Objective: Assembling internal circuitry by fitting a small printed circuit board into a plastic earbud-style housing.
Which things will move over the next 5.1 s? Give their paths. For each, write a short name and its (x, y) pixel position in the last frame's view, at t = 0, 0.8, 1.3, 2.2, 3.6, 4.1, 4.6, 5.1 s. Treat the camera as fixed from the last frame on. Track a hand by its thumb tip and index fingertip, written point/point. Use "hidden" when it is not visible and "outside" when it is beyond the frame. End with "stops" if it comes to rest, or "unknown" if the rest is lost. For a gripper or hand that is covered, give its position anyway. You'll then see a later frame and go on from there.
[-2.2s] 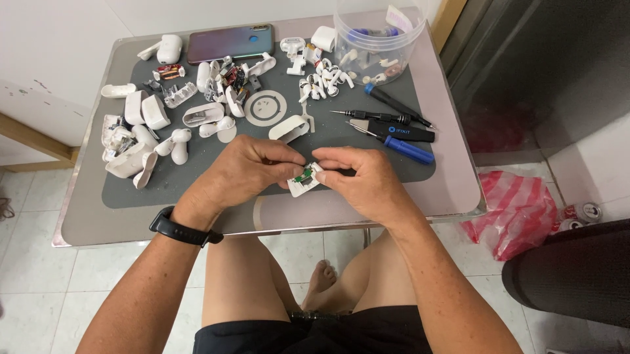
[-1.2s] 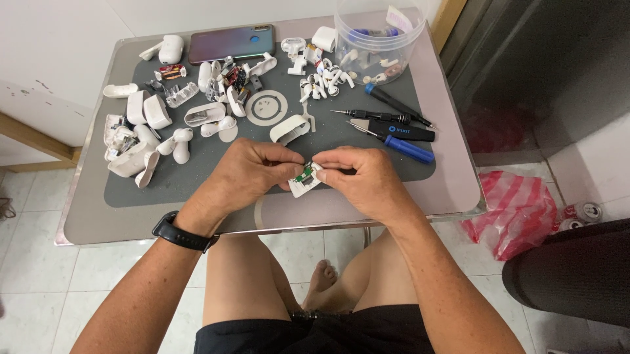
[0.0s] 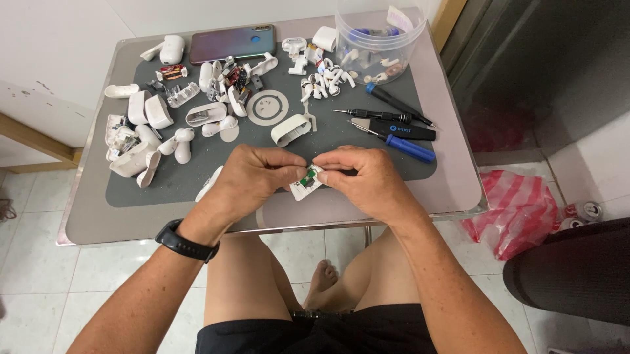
left hand: (299, 175)/(305, 166) (296, 175)/(303, 169) (295, 177)/(305, 172) (301, 199)/(298, 159) (295, 202)/(301, 172) (302, 206)/(299, 181) (299, 207)/(297, 179) (295, 202)/(300, 170)
right hand: (321, 179)/(313, 162) (321, 180)/(313, 164) (320, 182)/(312, 165) (322, 192)/(312, 164) (321, 179)/(309, 170) (322, 198)/(309, 176) (319, 197)/(312, 175) (320, 192)/(309, 172)

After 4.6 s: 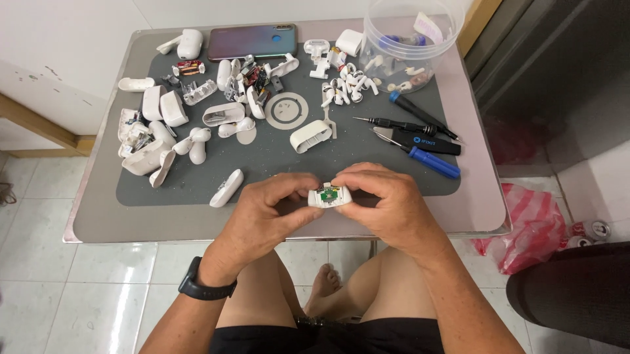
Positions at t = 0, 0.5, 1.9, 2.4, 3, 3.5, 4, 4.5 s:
white earbud-case insert with green circuit board: (329, 197) (325, 194) (325, 188) (323, 187) stops
black precision screwdriver with silver rings: (400, 125) (400, 125) (400, 125) (400, 125) (400, 125) (413, 97) (412, 134) (399, 87)
left hand: (319, 218)/(320, 188) (315, 212)/(324, 179) (312, 198)/(320, 183) (315, 202)/(319, 182) (305, 202)/(314, 183) (306, 207)/(315, 182) (311, 209)/(317, 184) (310, 198)/(317, 187)
right hand: (340, 207)/(334, 185) (341, 202)/(332, 182) (389, 340)/(378, 338) (449, 167)/(441, 144) (417, 126)/(414, 124) (427, 110)/(426, 98) (403, 141)/(390, 98) (381, 87)/(388, 26)

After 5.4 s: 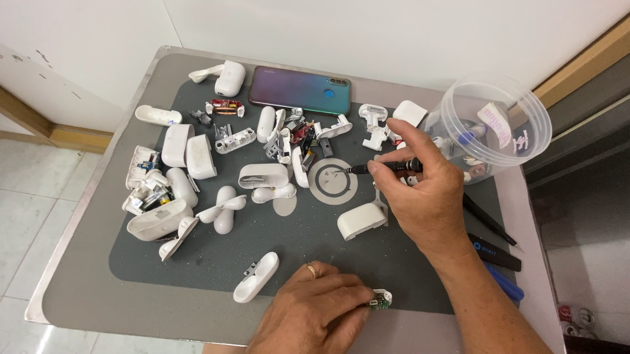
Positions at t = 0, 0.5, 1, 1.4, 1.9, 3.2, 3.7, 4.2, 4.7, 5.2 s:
white earbud-case insert with green circuit board: (376, 299) (374, 299) (375, 299) (374, 299) (373, 300) (373, 304) (378, 317) (374, 312) stops
black precision screwdriver with silver rings: (386, 167) (386, 168) (383, 168) (383, 169) (379, 168) (402, 177) (468, 310) (438, 312) (425, 312) (424, 313)
left hand: (360, 318)/(370, 304) (359, 318)/(368, 305) (359, 319)/(369, 307) (357, 321)/(368, 306) (358, 323)/(368, 306) (356, 325)/(369, 304) (365, 333)/(374, 309) (363, 337)/(368, 291) (361, 333)/(368, 299) (360, 334)/(368, 300)
right hand: (377, 169)/(390, 122) (378, 169)/(392, 122) (376, 169)/(389, 122) (374, 169)/(387, 124) (369, 169)/(384, 124) (396, 185)/(422, 132) (479, 338)/(526, 274) (452, 348)/(491, 288) (431, 343)/(467, 283) (429, 346)/(462, 286)

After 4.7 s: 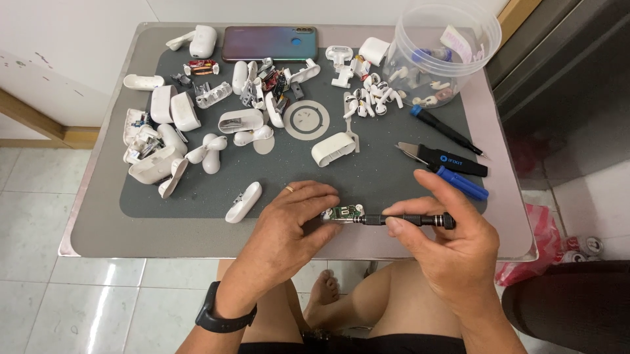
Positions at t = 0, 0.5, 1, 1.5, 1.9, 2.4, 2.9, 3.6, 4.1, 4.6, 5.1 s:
black precision screwdriver with silver rings: (402, 220) (400, 221) (400, 218) (401, 218) (401, 217) (400, 220) (398, 218) (395, 221) (356, 208) (360, 210) (395, 210)
left hand: (336, 231)/(340, 204) (335, 231)/(340, 205) (335, 231)/(341, 205) (334, 233)/(341, 203) (335, 232)/(343, 205) (335, 231)/(342, 207) (333, 232)/(341, 215) (329, 232)/(339, 221) (327, 233)/(342, 202) (331, 234)/(342, 214) (332, 233)/(339, 222)
right hand: (395, 229)/(419, 173) (393, 231)/(415, 176) (392, 225)/(418, 173) (395, 222)/(419, 173) (394, 219)/(418, 172) (393, 225)/(416, 176) (390, 224)/(411, 176) (391, 226)/(401, 179) (356, 216)/(327, 180) (365, 217)/(338, 179) (394, 218)/(397, 177)

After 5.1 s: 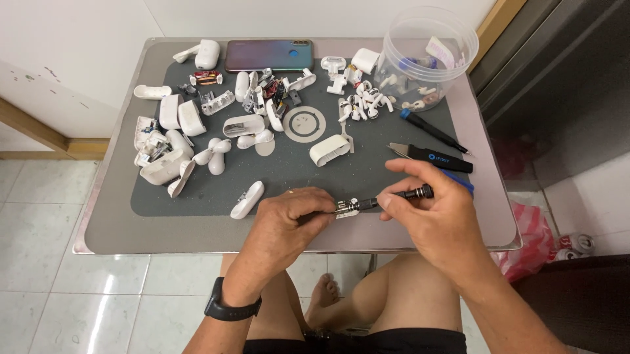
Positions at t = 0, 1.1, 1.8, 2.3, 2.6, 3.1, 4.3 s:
white earbud-case insert with green circuit board: (344, 208) hidden hidden hidden (328, 210) hidden (330, 209)
black precision screwdriver with silver rings: (387, 199) (340, 196) (339, 191) (339, 188) (338, 186) (343, 195) (344, 194)
left hand: (329, 222)/(336, 211) (327, 223)/(338, 199) (328, 224)/(337, 214) (328, 224)/(339, 208) (326, 223)/(342, 203) (322, 224)/(337, 205) (319, 222)/(335, 196)
right hand: (386, 205)/(388, 169) (330, 195)/(303, 169) (325, 195)/(302, 163) (325, 195)/(310, 166) (333, 195)/(312, 161) (331, 204)/(303, 157) (344, 203)/(316, 158)

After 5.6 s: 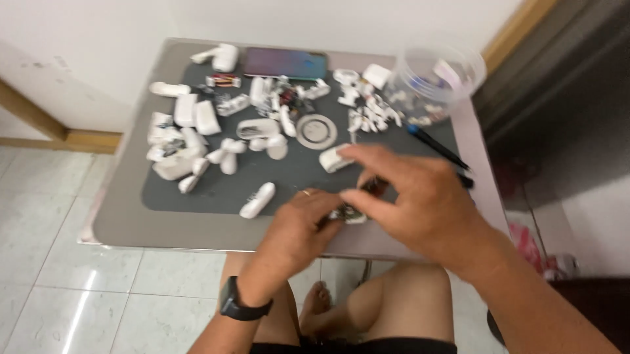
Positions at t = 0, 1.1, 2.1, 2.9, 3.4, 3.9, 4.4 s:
white earbud-case insert with green circuit board: (348, 213) (363, 218) (362, 208) (369, 225) (369, 225) (370, 218) (355, 192)
black precision screwdriver with silver rings: (370, 186) (406, 253) (448, 200) (453, 217) stops
white oval case lid with hinge: (258, 200) (258, 200) (258, 200) (258, 200) (258, 200) (282, 199) (288, 205)
left hand: (336, 226)/(349, 201) (336, 222)/(342, 206) (337, 224)/(339, 184) (307, 212)/(313, 197) (251, 223)/(244, 200) (282, 212)/(291, 208) (294, 216)/(298, 204)
right hand: (356, 198)/(345, 147) (362, 231)/(353, 217) (434, 212)/(439, 201) (378, 223)/(374, 222) (399, 216)/(399, 205) (357, 223)/(355, 194) (345, 203)/(345, 188)

